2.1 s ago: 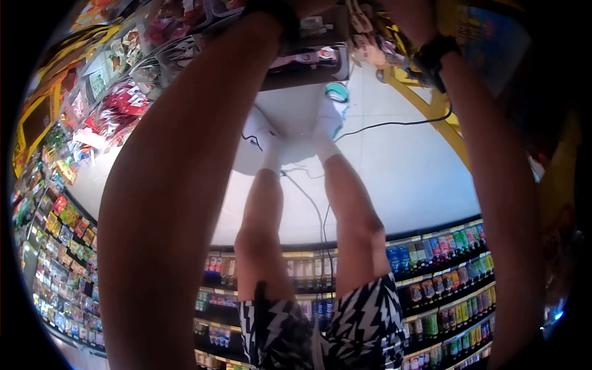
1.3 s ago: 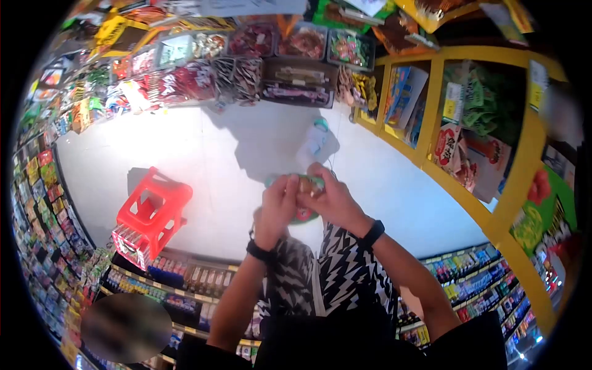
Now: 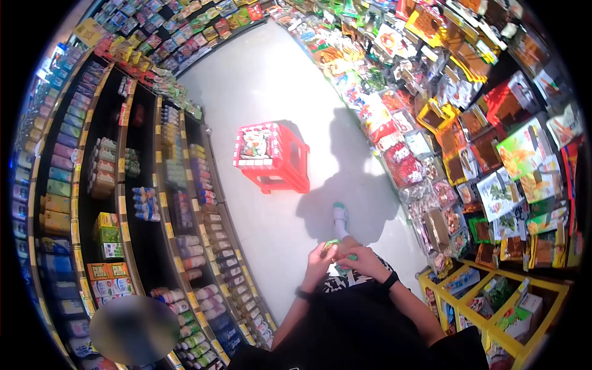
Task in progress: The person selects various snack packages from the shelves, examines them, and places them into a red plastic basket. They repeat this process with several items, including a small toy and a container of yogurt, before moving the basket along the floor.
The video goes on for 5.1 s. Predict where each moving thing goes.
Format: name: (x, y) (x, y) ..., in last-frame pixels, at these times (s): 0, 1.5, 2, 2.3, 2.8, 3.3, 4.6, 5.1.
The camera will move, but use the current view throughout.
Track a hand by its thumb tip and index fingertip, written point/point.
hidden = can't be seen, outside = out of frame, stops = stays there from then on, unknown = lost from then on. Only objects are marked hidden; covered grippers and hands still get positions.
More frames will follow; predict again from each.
green snack packet with brown contents: (339, 257) (247, 144) (246, 143) (247, 137) (252, 134) hidden hidden hidden
left hand: (334, 245)/(336, 244) (257, 151)/(262, 152) (252, 147)/(261, 146) (254, 145)/(262, 146) (272, 159)/(276, 167) (341, 216)/(342, 212) (438, 226)/(437, 223) (455, 241)/(451, 239)
right hand: (340, 260)/(342, 257) (263, 150)/(264, 151) (254, 140)/(258, 140) (252, 141)/(257, 136) (296, 178)/(296, 178) (345, 230)/(343, 229) (424, 246)/(422, 243) (451, 246)/(448, 243)

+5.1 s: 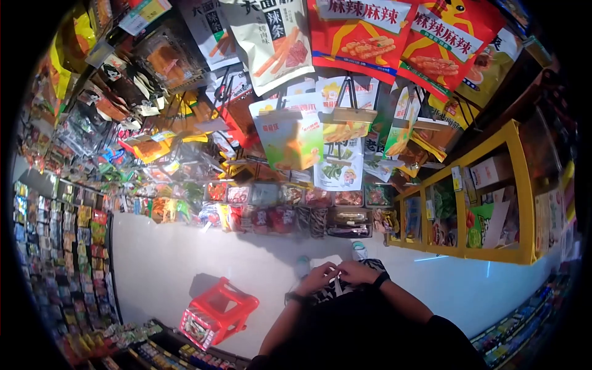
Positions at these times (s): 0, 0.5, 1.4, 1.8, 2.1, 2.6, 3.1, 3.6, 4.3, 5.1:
green snack packet with pink label: hidden hidden hidden (379, 195) (380, 194) (373, 207) (331, 268) (308, 306) (248, 349) (195, 347)
left hand: (337, 270)/(336, 266) (362, 267)/(359, 265) (329, 257)/(330, 254) (350, 231)/(349, 231) (355, 232)/(355, 232) (359, 225)/(360, 227) (342, 267)/(345, 268) (315, 305)/(317, 302) (250, 349)/(244, 346) (198, 346)/(199, 343)
right hand: (340, 273)/(338, 271) (364, 270)/(361, 269) (362, 227)/(361, 228) (383, 204)/(386, 201) (380, 201)/(387, 197) (381, 202)/(382, 204) (351, 272)/(352, 271) (329, 305)/(331, 298) (264, 344)/(265, 338) (202, 338)/(204, 335)

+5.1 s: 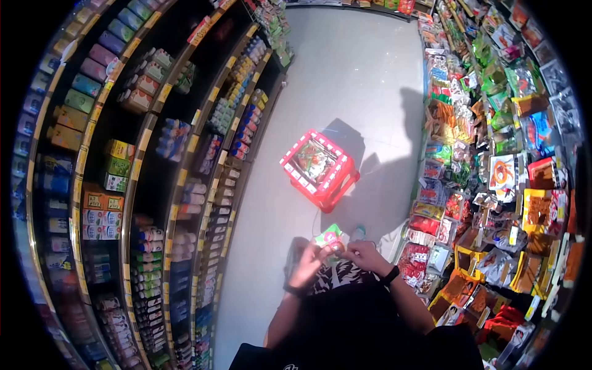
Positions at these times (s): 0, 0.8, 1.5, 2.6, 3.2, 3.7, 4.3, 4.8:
green snack packet with pink label: (330, 242) (308, 182) (301, 174) (307, 169) (299, 168) (295, 165) (300, 168) (300, 168)
left hand: (330, 246)/(330, 236) (306, 179)/(312, 175) (299, 181)/(293, 176) (302, 166)/(298, 155) (295, 171)/(292, 161) (297, 171)/(282, 157) (296, 172)/(282, 159) (313, 205)/(309, 201)
right hand: (344, 253)/(345, 251) (309, 196)/(315, 200) (308, 174)/(312, 175) (314, 174)/(317, 174) (302, 169)/(304, 166) (297, 167)/(296, 161) (302, 174)/(298, 169) (349, 191)/(347, 191)

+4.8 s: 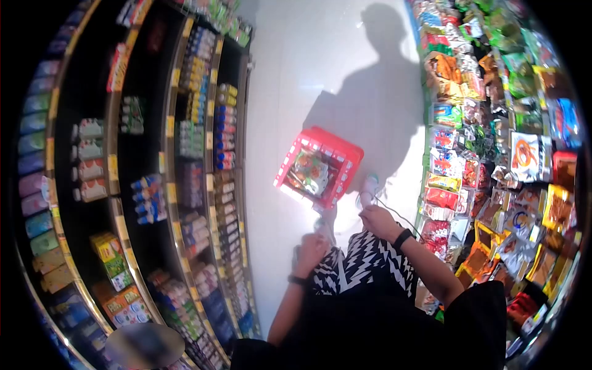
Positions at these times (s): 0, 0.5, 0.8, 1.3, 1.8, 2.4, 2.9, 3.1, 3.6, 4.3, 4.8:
left hand: (326, 239)/(321, 232) (330, 272)/(331, 259) (337, 310)/(340, 302) (361, 334)/(362, 330) (367, 347)/(369, 343) (400, 344)/(402, 341) (414, 334)/(415, 330) (413, 330)/(415, 327) (410, 308)/(410, 305) (424, 302)/(423, 298) (427, 304)/(425, 302)
right hand: (364, 218)/(362, 217) (340, 286)/(339, 280) (339, 315)/(339, 307) (359, 341)/(361, 335) (367, 350)/(368, 344) (396, 348)/(399, 344) (410, 352)/(410, 350) (411, 352)/(411, 349) (397, 321)/(398, 319) (429, 295)/(430, 297) (429, 300)/(430, 299)

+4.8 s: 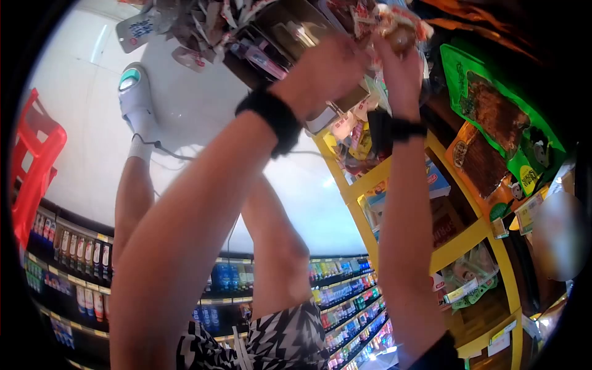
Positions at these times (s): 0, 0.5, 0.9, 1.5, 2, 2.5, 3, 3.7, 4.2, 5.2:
orange and white snack packet: (398, 32) (280, 357) hidden hidden hidden hidden hidden hidden hidden hidden
left hand: (368, 58)/(358, 57) outside unknown
right hand: (372, 38)/(379, 37) outside unknown

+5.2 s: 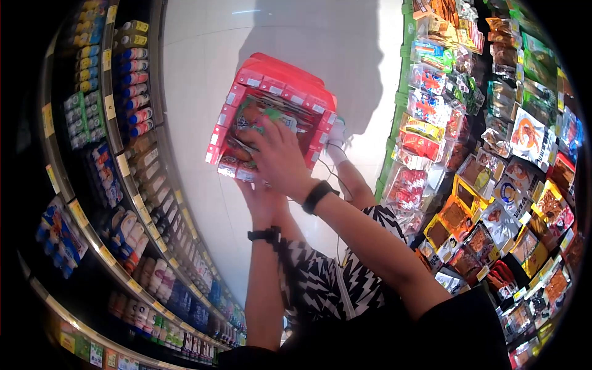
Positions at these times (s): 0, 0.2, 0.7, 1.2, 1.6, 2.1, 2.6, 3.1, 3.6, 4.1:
left hand: (261, 169)/(241, 159) (254, 168)/(234, 160) (247, 168)/(230, 166) (297, 211)/(292, 204) (370, 230)/(362, 216) (365, 271)/(359, 259) (385, 280)/(382, 268) (395, 288)/(392, 278) (398, 277)/(396, 267) (415, 270)/(414, 264)
right hand: (259, 158)/(254, 133) (256, 149)/(247, 124) (287, 171)/(279, 147) (384, 193)/(382, 180) (405, 222)/(404, 214) (400, 292)/(402, 283) (405, 285)/(404, 276) (405, 290)/(401, 288) (404, 290)/(401, 285) (410, 270)/(409, 267)

